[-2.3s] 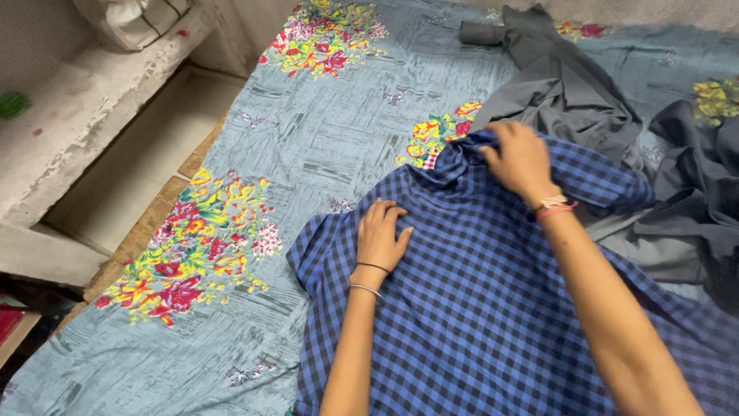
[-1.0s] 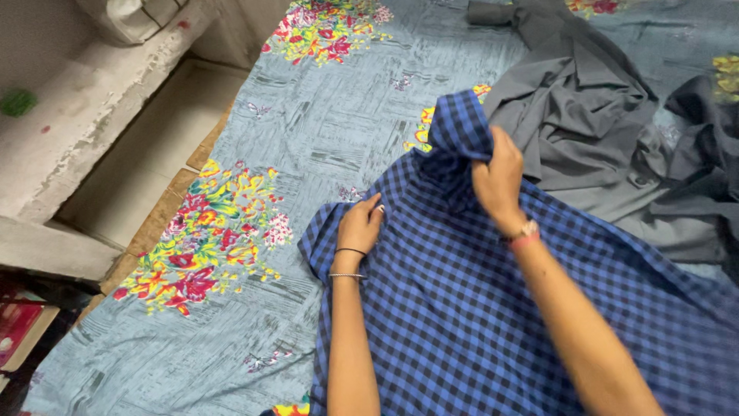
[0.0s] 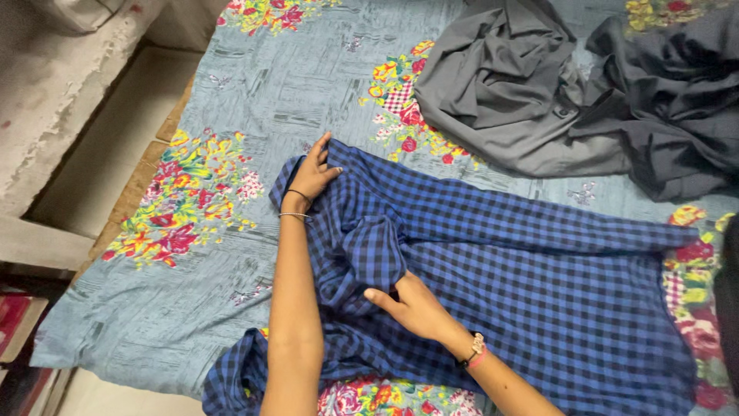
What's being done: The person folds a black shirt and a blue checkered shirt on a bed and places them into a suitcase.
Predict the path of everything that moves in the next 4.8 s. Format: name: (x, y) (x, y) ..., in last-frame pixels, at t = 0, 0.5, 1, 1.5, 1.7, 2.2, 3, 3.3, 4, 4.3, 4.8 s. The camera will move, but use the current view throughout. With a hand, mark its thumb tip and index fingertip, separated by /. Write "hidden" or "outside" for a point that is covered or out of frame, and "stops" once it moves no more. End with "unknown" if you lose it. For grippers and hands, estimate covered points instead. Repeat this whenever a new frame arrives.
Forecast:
blue checkered shirt: (473, 283) (481, 297) (466, 283) (457, 287) (458, 288) (460, 285) (457, 285) (457, 281) (464, 274) (465, 272) (453, 274)
left hand: (341, 173)/(327, 131) (351, 174)/(345, 154) (408, 261)/(411, 225) (398, 253)/(395, 242) (402, 250)/(399, 243) (402, 246)/(401, 241) (405, 228)/(398, 227) (376, 173)/(385, 155) (361, 147)/(336, 141) (358, 142)/(345, 126) (476, 260)/(476, 217)
right hand: (372, 295)/(378, 281) (384, 324)/(380, 304) (516, 295)/(524, 260) (609, 273)/(593, 270) (528, 275)/(504, 267) (640, 238)/(633, 224) (641, 249)/(639, 222) (656, 232)/(650, 224) (668, 210)/(670, 198) (666, 200)/(683, 186) (615, 244)/(642, 217)

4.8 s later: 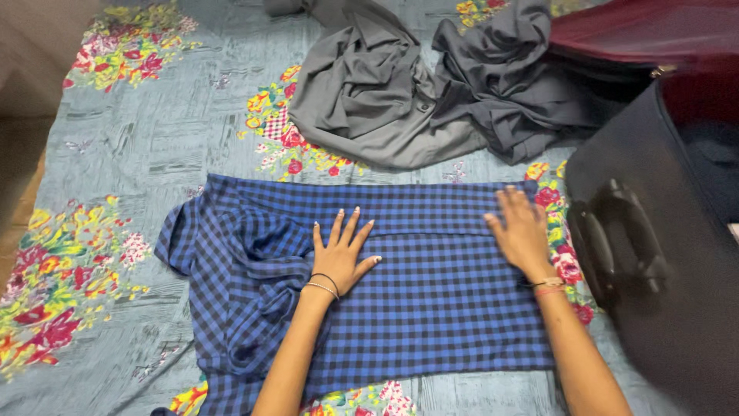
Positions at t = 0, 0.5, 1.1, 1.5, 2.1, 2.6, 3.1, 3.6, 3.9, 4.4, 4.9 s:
blue checkered shirt: (364, 280) (372, 284) (377, 280) (376, 280) (374, 278) (384, 275) (369, 281) (369, 279) (371, 282) (388, 286) (381, 284)
left hand: (380, 261)/(372, 222) (391, 244)/(373, 219) (525, 206)/(524, 176) (522, 210)/(530, 195) (530, 190)/(553, 185) (537, 270)/(541, 247) (515, 278)/(511, 265) (536, 294)/(530, 272) (547, 298)/(533, 275) (528, 405)/(541, 368) outside/(533, 388)
right hand: (487, 219)/(501, 191) (522, 266)/(542, 236) (538, 263)/(550, 240) (551, 253)/(575, 223) (538, 258)/(579, 219) (550, 267)/(564, 265) (554, 278)/(544, 276) (553, 242)/(553, 237) (549, 248)/(551, 239) (564, 284)/(582, 263) (563, 365)/(568, 315)

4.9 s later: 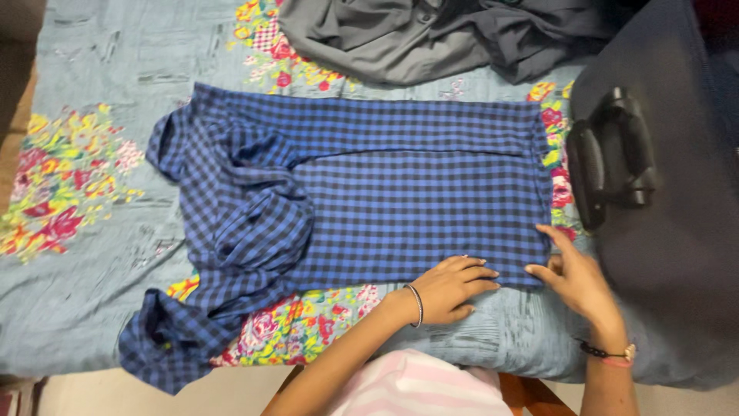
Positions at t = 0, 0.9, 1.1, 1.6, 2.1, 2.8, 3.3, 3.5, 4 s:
blue checkered shirt: (358, 194) (346, 201) (340, 201) (336, 203) (350, 195) (358, 186) (356, 193) stops
left hand: (470, 311)/(495, 287) (295, 256)/(277, 232) (255, 250)/(242, 246) (247, 237)/(252, 241) (253, 171)/(247, 131) (250, 114)/(240, 113) (240, 110)/(228, 95) (289, 120)/(281, 110) (308, 143)/(290, 109)
right hand: (529, 270)/(541, 225) (354, 261)/(346, 229) (331, 253)/(325, 228) (281, 261)/(276, 233) (367, 162)/(352, 152) (445, 149)/(439, 104) (483, 135)/(474, 116) (482, 120)/(483, 111) (510, 92)/(516, 79)

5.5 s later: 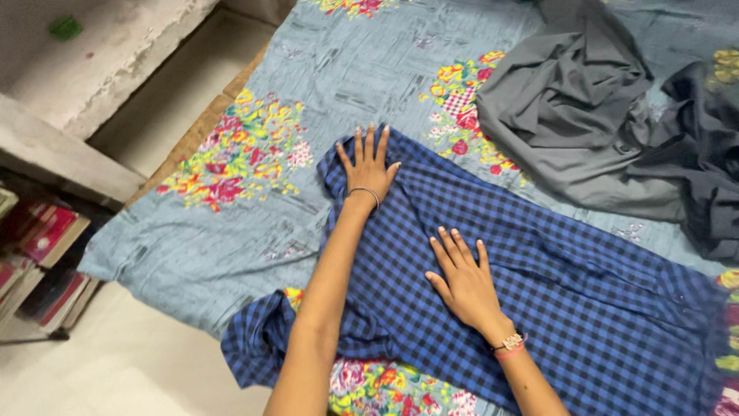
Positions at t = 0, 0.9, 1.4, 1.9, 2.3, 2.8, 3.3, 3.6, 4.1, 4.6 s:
blue checkered shirt: (491, 289) (499, 269) (511, 276) (514, 260) (514, 256) (502, 258) (502, 261) (504, 253) (503, 253) (497, 249)
left hand: (398, 163)/(387, 126) (359, 228)/(361, 231) (337, 203)/(350, 210) (343, 203)/(336, 205) (343, 203)/(336, 203) (329, 203)/(323, 200) (451, 245)/(468, 233) (469, 244)/(464, 223) (468, 237)/(469, 228) (467, 232)/(470, 226)
right hand: (429, 274)/(436, 238) (305, 333)/(290, 318) (422, 219)/(411, 206) (426, 168)/(421, 165) (415, 169)/(419, 147) (519, 279)/(521, 265) (531, 306)/(544, 308) (533, 324)/(551, 323) (632, 342)/(648, 337) (684, 349)/(689, 346)

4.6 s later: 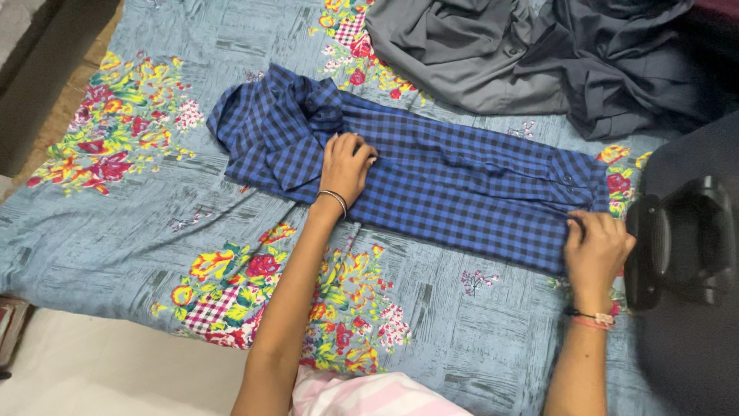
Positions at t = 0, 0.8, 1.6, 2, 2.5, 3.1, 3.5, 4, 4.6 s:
blue checkered shirt: (404, 171) (410, 180) (413, 181) (407, 183) (412, 179) (414, 184) (415, 175) (410, 176) (418, 181)
left hand: (372, 161)/(373, 154) (404, 217)/(402, 185) (292, 179)/(292, 168) (324, 190)/(318, 175) (319, 147)/(308, 118) (315, 149)/(293, 126) (288, 161)/(293, 147) (277, 153)/(277, 140) (287, 146)/(274, 142)
right hand: (571, 222)/(574, 219) (533, 233)/(566, 207) (410, 234)/(411, 210) (340, 180)/(334, 163) (466, 129)/(468, 137) (649, 184)/(644, 177) (607, 224)/(599, 220) (435, 168)/(430, 155) (369, 117)/(374, 118)

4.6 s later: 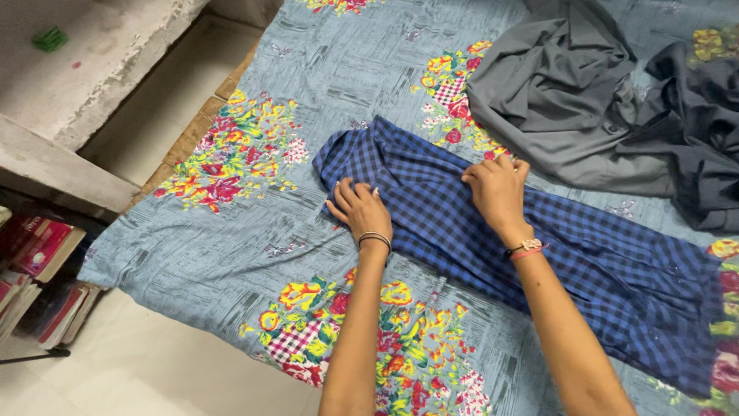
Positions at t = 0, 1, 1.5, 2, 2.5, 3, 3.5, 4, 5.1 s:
blue checkered shirt: (506, 245) (500, 244) (491, 243) (490, 235) (493, 234) (493, 232) (494, 233) (488, 233) (488, 248)
left hand: (377, 191)/(366, 187) (440, 225)/(444, 195) (446, 225)/(444, 197) (558, 306)/(559, 266) (559, 302)/(564, 263) (563, 301)/(569, 260) (564, 296)/(568, 254) (565, 294)/(565, 251) (444, 213)/(435, 180)
right hand: (464, 177)/(468, 178) (469, 277)/(478, 237) (659, 315)/(673, 297) (653, 328)/(679, 303) (649, 322)/(661, 307) (678, 317)/(687, 314) (617, 314)/(648, 289) (588, 300)/(619, 271) (488, 241)/(511, 212)

